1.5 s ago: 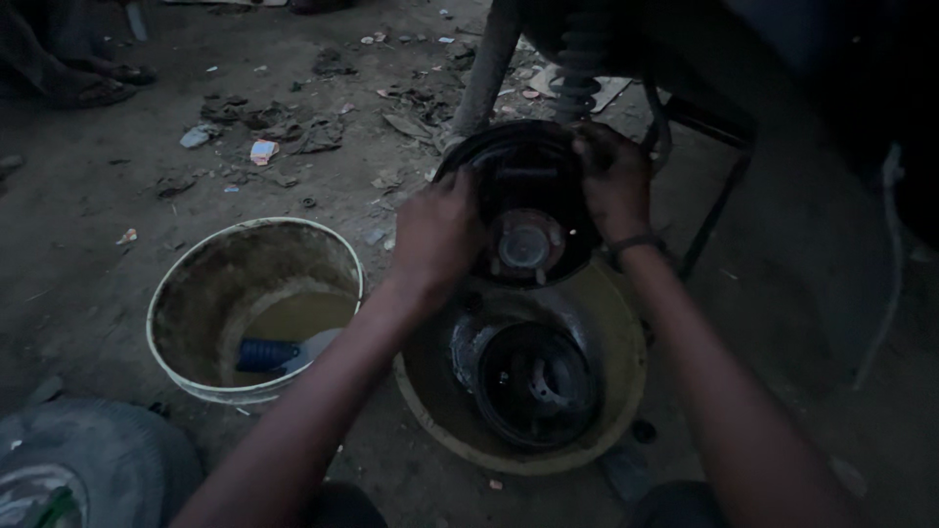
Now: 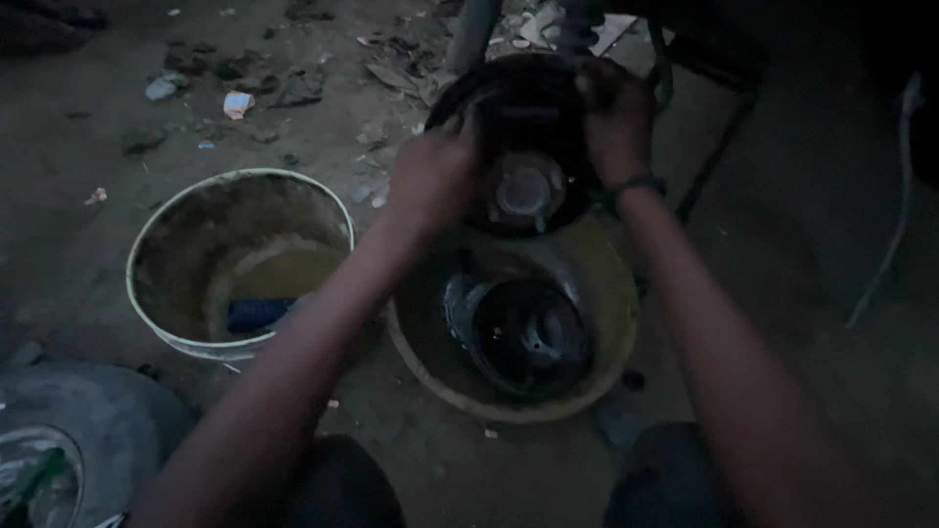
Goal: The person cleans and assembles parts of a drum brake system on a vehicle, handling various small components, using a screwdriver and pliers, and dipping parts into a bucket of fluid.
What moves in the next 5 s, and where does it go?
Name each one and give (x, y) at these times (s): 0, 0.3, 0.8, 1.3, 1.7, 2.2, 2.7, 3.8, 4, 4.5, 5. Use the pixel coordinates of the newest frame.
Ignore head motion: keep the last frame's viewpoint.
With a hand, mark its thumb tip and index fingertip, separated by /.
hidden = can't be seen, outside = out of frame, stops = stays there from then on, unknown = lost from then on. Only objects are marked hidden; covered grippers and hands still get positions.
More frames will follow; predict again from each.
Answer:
left hand: (474, 159)/(470, 114) (456, 164)/(455, 137) (456, 160)/(454, 129) (482, 158)/(478, 129) (466, 178)/(457, 152) (479, 164)/(471, 128) (472, 182)/(469, 153) (462, 185)/(464, 157) (465, 164)/(467, 129) (459, 154)/(459, 149) (473, 143)/(471, 157)
right hand: (585, 82)/(589, 64) (582, 88)/(583, 61) (577, 84)/(586, 68) (579, 83)/(583, 63) (582, 87)/(584, 70) (581, 87)/(583, 68) (580, 88)/(584, 73) (551, 82)/(568, 54) (526, 107)/(549, 50) stops

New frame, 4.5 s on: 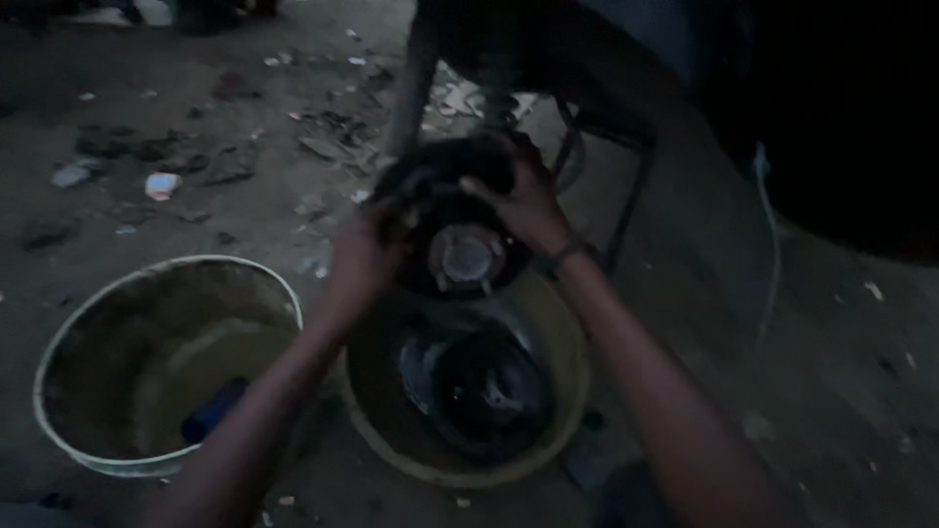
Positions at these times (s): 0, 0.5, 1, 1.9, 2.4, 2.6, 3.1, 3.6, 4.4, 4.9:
left hand: (403, 227)/(402, 222) (415, 213)/(413, 225) (416, 211)/(420, 218) (405, 202)/(403, 192) (402, 199)/(402, 186) (404, 220)/(405, 211) (404, 202)/(399, 172) (385, 201)/(390, 186) (397, 216)/(400, 175) (396, 214)/(395, 168)

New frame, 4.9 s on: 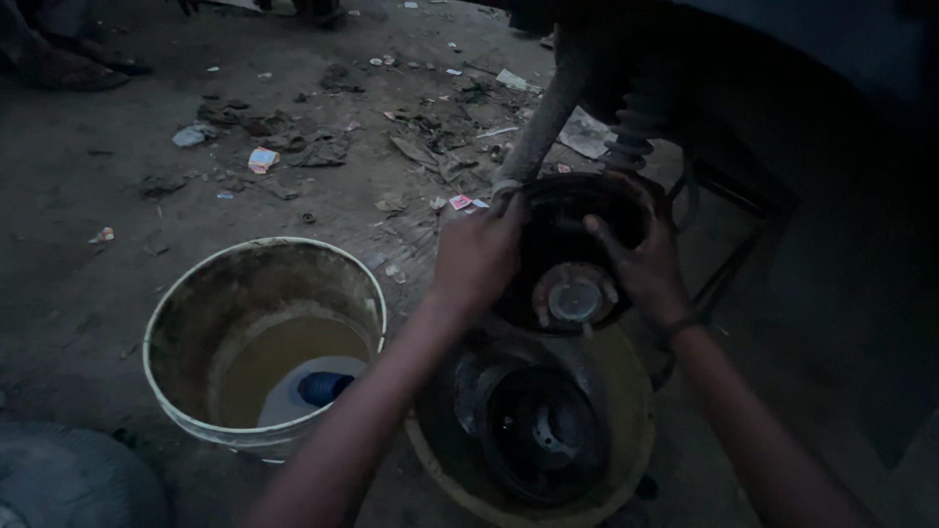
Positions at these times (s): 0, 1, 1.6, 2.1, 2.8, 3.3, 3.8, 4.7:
dark scrubbing rag: hidden hidden hidden hidden hidden (527, 200) (495, 190) (489, 167)
left hand: (510, 240)/(520, 195) (508, 259)/(516, 213) (518, 242)/(527, 213) (520, 225)/(519, 205) (520, 245)/(533, 204) (531, 223)/(548, 192) (504, 210)/(512, 188) (500, 182)/(498, 162)

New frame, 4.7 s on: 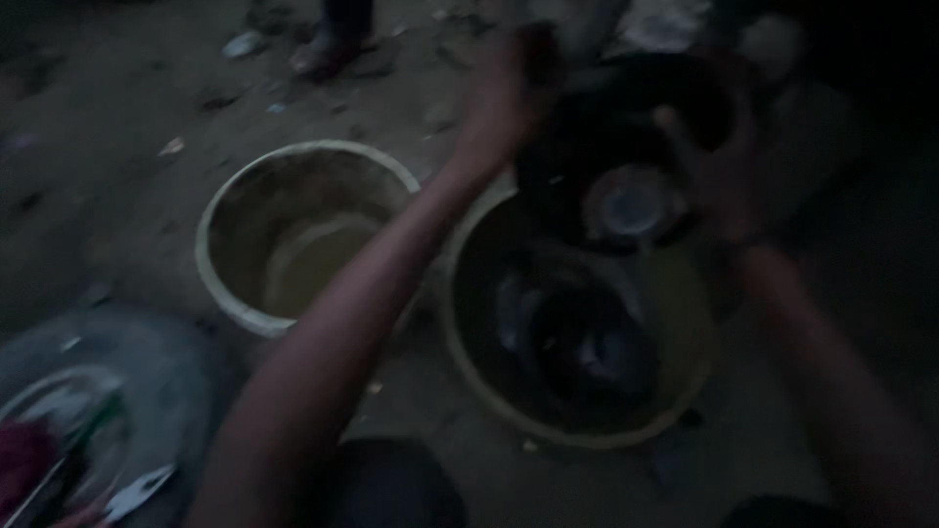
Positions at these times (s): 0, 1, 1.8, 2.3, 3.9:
green-handled screwdriver: (81, 437) (81, 437) hidden hidden (619, 42)
dark scrubbing rag: (540, 56) (501, 282) hidden hidden hidden
left hand: (551, 74)/(551, 49) (487, 298)/(487, 287) (117, 409)/(92, 390) (137, 474)/(119, 447) outside
right hand: (660, 123)/(700, 63) (650, 114)/(702, 69) (622, 143)/(667, 98) (664, 165)/(702, 128) (644, 137)/(633, 99)

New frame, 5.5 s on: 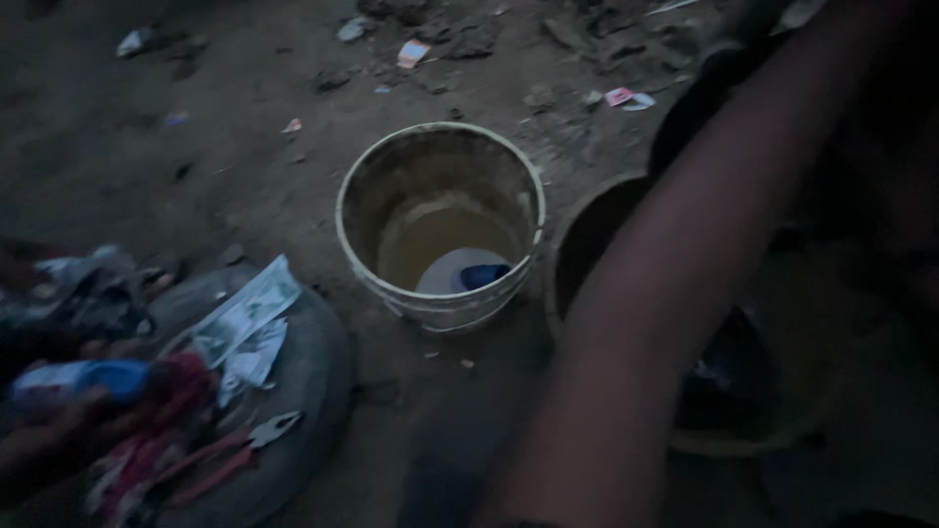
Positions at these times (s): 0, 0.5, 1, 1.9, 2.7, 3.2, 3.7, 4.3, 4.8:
green-handled screwdriver: hidden hidden outside hidden hidden (618, 35) (596, 59) (610, 22) outside
right hand: (811, 116)/(859, 78) (808, 117)/(866, 78) (842, 102)/(863, 62) (851, 96)/(890, 46) (850, 98)/(872, 61) (855, 97)/(880, 55) (844, 87)/(867, 56) (849, 82)/(861, 55) (834, 84)/(849, 64)

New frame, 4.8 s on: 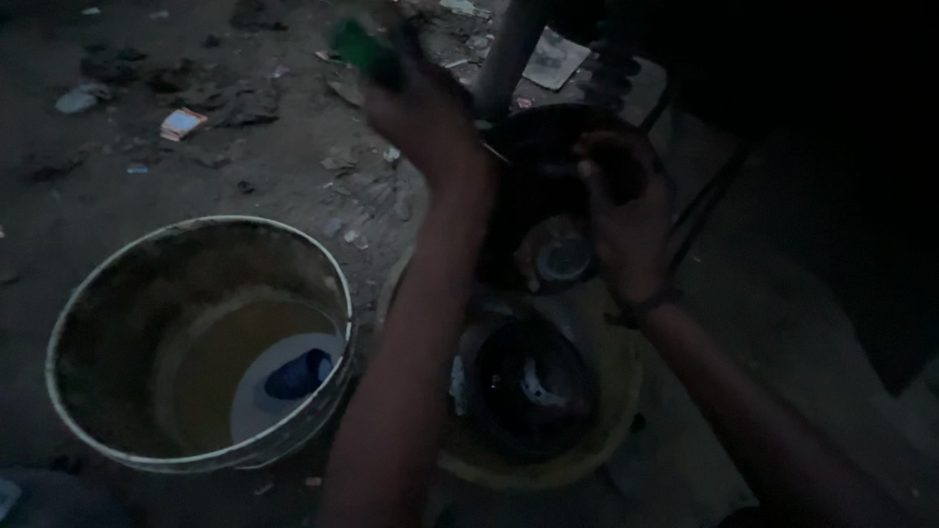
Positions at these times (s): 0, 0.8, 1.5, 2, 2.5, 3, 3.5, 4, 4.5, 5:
green-handled screwdriver: (414, 91) (428, 124) (378, 163) (381, 192) (454, 254) (485, 247) (491, 242) (487, 230) (496, 259) (480, 244)
left hand: (388, 16)/(420, 65) (437, 97)/(433, 103) (398, 136)/(374, 147) (359, 179)/(352, 179) (461, 271)/(454, 253) (485, 254)/(481, 249) (488, 242)/(473, 271) (485, 238)/(471, 260) (509, 261)/(487, 293) (484, 245)/(456, 274)
right hand: (587, 160)/(593, 143) (608, 157)/(612, 133) (570, 176)/(583, 149) (476, 226)/(444, 187) (478, 256)/(473, 232) (480, 256)/(469, 238) (609, 161)/(609, 148) (605, 149)/(606, 139) (610, 160)/(620, 145) (609, 164)/(610, 152)

